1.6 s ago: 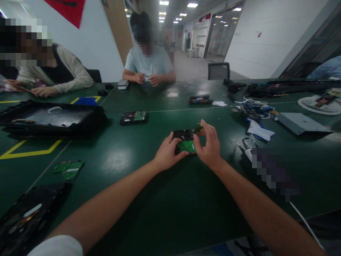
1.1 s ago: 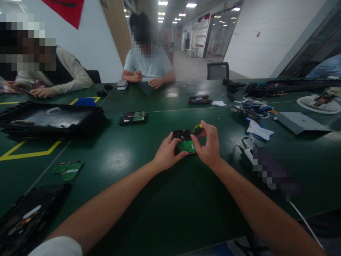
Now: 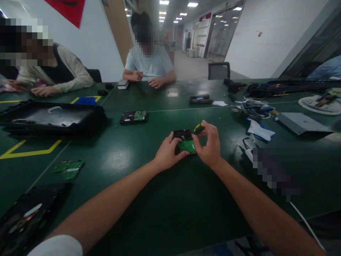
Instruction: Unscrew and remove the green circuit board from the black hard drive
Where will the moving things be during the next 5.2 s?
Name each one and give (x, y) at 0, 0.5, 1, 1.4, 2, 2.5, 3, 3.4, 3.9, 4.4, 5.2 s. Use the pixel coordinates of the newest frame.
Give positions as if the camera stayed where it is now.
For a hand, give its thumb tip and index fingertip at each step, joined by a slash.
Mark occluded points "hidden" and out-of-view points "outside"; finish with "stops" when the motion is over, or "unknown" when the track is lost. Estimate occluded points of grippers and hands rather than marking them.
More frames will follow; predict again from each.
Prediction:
yellow and black screwdriver: (198, 129) (198, 129) (197, 129) (197, 129) (198, 130) (198, 130) (197, 130) (197, 130) (212, 130) (211, 139) (206, 138)
right hand: (195, 136)/(203, 121) (196, 136)/(204, 119) (196, 137)/(202, 121) (196, 137)/(202, 121) (195, 136)/(202, 120) (196, 137)/(202, 121) (195, 137)/(201, 121) (195, 137)/(201, 122) (211, 129)/(216, 120) (207, 135)/(205, 132) (201, 135)/(200, 134)

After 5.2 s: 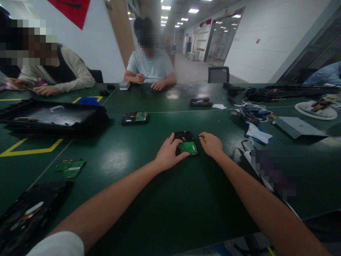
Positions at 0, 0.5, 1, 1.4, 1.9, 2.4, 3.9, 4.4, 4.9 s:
yellow and black screwdriver: (205, 139) (203, 140) (204, 140) (203, 142) (200, 145) (202, 144) (207, 127) stops
right hand: (201, 137)/(200, 136) (201, 137)/(201, 137) (201, 137)/(201, 138) (198, 138)/(197, 139) (195, 140)/(193, 142) (195, 140)/(194, 142) (204, 133)/(212, 118) (202, 134)/(212, 118) (201, 135)/(212, 119)

